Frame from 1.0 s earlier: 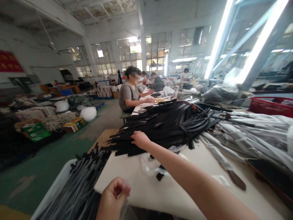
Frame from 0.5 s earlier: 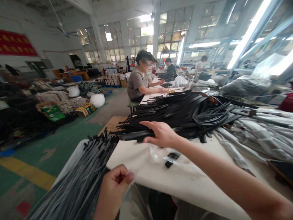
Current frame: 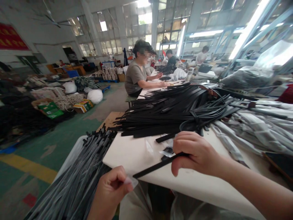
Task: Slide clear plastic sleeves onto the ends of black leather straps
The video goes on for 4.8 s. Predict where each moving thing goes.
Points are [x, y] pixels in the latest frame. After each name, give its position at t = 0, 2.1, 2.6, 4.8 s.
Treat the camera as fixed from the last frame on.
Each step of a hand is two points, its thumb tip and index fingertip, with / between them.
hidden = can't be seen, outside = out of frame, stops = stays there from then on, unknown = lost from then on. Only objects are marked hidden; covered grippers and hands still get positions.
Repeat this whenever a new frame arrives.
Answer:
black leather strap: [169, 160] [129, 165] [113, 148] hidden
clear plastic sleeve: [131, 183] [84, 187] [59, 190] hidden
left hand: [132, 184]/[122, 192] [116, 164]/[118, 166] [100, 146]/[107, 156] [126, 132]/[123, 124]
right hand: [172, 175]/[181, 160] [137, 166]/[139, 163] [122, 148]/[127, 151] [184, 169]/[179, 157]

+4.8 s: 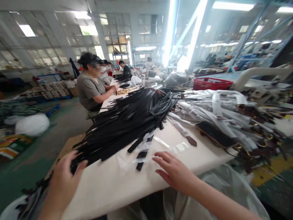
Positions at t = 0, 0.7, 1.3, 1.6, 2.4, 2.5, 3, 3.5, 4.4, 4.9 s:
clear plastic sleeve: hidden hidden [151, 187] [143, 171] [118, 196] [99, 211] outside outside [103, 219] outside
black leather strap: hidden hidden hidden hidden hidden hidden [97, 139] [127, 193] [143, 161] [116, 198]
right hand: [157, 170]/[150, 160] [131, 193]/[120, 170] [171, 199]/[174, 205] [142, 178]/[144, 189] [122, 202]/[128, 208] [116, 172]/[115, 169] [106, 143]/[104, 142] [142, 178]/[138, 186] [127, 213]/[129, 203] [120, 199]/[124, 194]

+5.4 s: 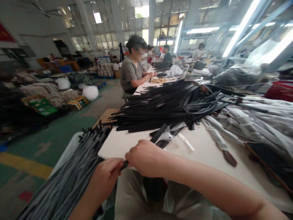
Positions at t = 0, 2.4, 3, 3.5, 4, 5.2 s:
clear plastic sleeve: hidden hidden [171, 152] [180, 159] [164, 159] [157, 147]
right hand: [137, 161]/[139, 159] [174, 151]/[170, 146] [193, 164]/[186, 166] [208, 153]/[202, 156] [160, 165]/[159, 162] [159, 152]/[152, 153]

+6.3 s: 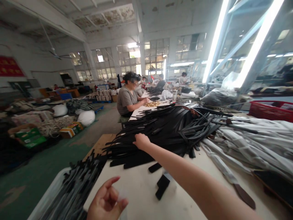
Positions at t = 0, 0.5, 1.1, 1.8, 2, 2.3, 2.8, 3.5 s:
clear plastic sleeve: [123, 207] [110, 213] [114, 212] outside outside outside outside outside
black leather strap: [146, 138] [134, 171] [147, 183] [151, 195] [149, 204] [151, 211] [145, 209] [133, 214]
left hand: [126, 194]/[115, 178] [113, 201]/[105, 185] [119, 207]/[109, 187] [125, 211]/[121, 187] [129, 216]/[129, 192] outside/[132, 197] outside/[120, 193] [119, 219]/[115, 189]
right hand: [133, 141]/[135, 138] [139, 161]/[139, 165] [156, 178]/[156, 185] [161, 184]/[164, 192] [159, 202]/[157, 206] [152, 214]/[158, 210] [152, 212]/[154, 208] [145, 202]/[150, 202]

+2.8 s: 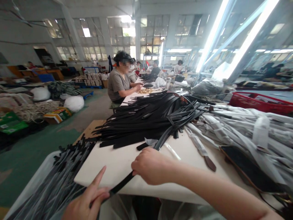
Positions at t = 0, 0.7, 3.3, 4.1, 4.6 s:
clear plastic sleeve: [104, 199] [96, 208] hidden hidden hidden
black leather strap: [129, 178] [118, 182] hidden hidden hidden
clear plastic sleeve: hidden hidden [149, 196] [116, 193] [93, 205]
left hand: [104, 190]/[107, 168] [105, 187]/[103, 166] [128, 189]/[126, 197] [121, 176]/[113, 169] [97, 183]/[89, 170]
right hand: [135, 180]/[137, 177] [129, 172]/[134, 173] [178, 206]/[169, 181] [130, 148]/[131, 147] [122, 133]/[122, 129]

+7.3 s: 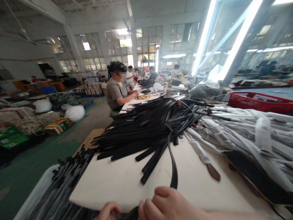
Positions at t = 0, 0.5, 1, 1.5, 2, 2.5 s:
clear plastic sleeve: hidden hidden hidden outside outside [98, 219]
black leather strap: [174, 174] [168, 180] [134, 201] [132, 173] [143, 192] [137, 196]
right hand: [141, 210]/[148, 217] [143, 210]/[148, 213] [144, 203]/[147, 204] [151, 188]/[150, 188] [172, 189]/[153, 181] [150, 196]/[140, 188]

